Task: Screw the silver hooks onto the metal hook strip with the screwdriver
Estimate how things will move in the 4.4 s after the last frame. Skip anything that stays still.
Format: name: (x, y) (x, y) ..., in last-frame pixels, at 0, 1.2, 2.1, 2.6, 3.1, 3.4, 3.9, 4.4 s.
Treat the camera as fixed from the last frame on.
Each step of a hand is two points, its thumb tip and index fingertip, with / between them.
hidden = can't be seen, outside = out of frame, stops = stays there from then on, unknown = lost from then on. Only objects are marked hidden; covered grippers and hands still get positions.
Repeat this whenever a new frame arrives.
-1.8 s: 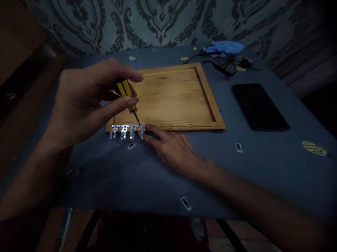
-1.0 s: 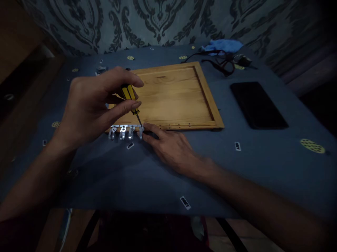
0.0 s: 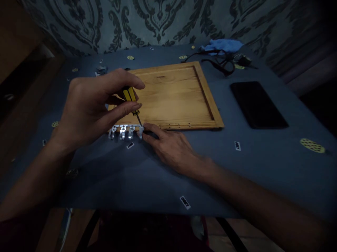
left hand: (142, 104)/(149, 91) (142, 101)/(153, 83) (145, 100)/(149, 83) (144, 100)/(146, 86) (143, 99)/(145, 87) (142, 101)/(146, 87) (141, 109)/(153, 89) (141, 108)/(148, 94)

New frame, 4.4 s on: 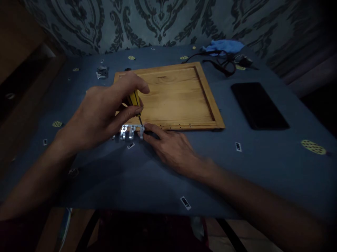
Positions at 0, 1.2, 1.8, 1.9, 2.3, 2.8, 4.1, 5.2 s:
yellow and black screwdriver: (137, 110) (141, 120) (141, 119) (141, 118) (131, 110) (132, 100) (140, 99) (140, 99)
left hand: (142, 109)/(149, 95) (173, 61)/(140, 110) (170, 71)/(134, 107) (156, 59)/(129, 102) (128, 45)/(115, 88) (130, 44)/(126, 84) (144, 141)/(145, 116) (143, 139)/(144, 116)

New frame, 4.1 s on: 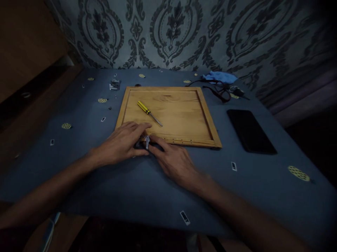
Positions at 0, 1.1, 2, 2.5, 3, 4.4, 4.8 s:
small silver screw: (116, 97) (116, 97) (116, 97) (116, 97) hidden hidden (122, 102)
left hand: (148, 151)/(152, 128) (148, 149)/(151, 128) (147, 146)/(150, 128) (144, 137)/(144, 121) (112, 107)/(109, 106) unknown
right hand: (159, 153)/(144, 145) (160, 153)/(144, 145) (162, 154)/(146, 147) (163, 157)/(145, 149) (166, 157)/(144, 148) (160, 155)/(143, 146) (160, 155)/(143, 147)

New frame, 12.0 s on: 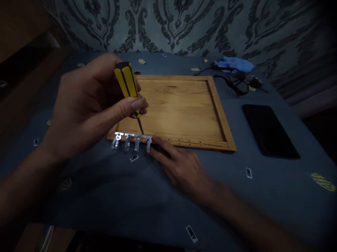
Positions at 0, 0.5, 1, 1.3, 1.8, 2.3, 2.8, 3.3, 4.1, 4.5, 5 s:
yellow and black screwdriver: (134, 102) (143, 113) (144, 113) (145, 113) (146, 117) (147, 116) (148, 117) (151, 120) (153, 122) (152, 120) (153, 124)
left hand: (156, 101)/(144, 99) (163, 112)/(148, 110) (161, 110)/(147, 108) (159, 112)/(149, 110) (163, 118)/(157, 109) (161, 116)/(158, 108) (161, 118)/(159, 111) (166, 124)/(170, 115) (173, 131)/(165, 105) (161, 126)/(162, 105) (167, 131)/(164, 111)

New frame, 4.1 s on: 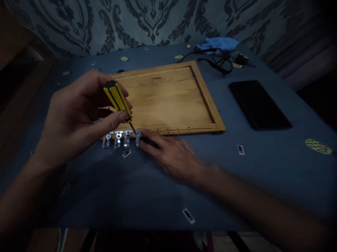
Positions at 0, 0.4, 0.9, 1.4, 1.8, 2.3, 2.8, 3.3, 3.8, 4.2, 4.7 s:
yellow and black screwdriver: (124, 113) (125, 112) (125, 115) (125, 115) (123, 114) (124, 114) (125, 114) (124, 113) (125, 114) (125, 114) (128, 118)
left hand: (141, 118)/(130, 94) (135, 116)/(126, 95) (139, 119)/(129, 100) (139, 119)/(132, 99) (131, 120)/(128, 93) (136, 117)/(132, 95) (133, 114)/(132, 85) (136, 117)/(130, 86) (138, 117)/(131, 85) (139, 118)/(132, 87) (139, 121)/(136, 93)

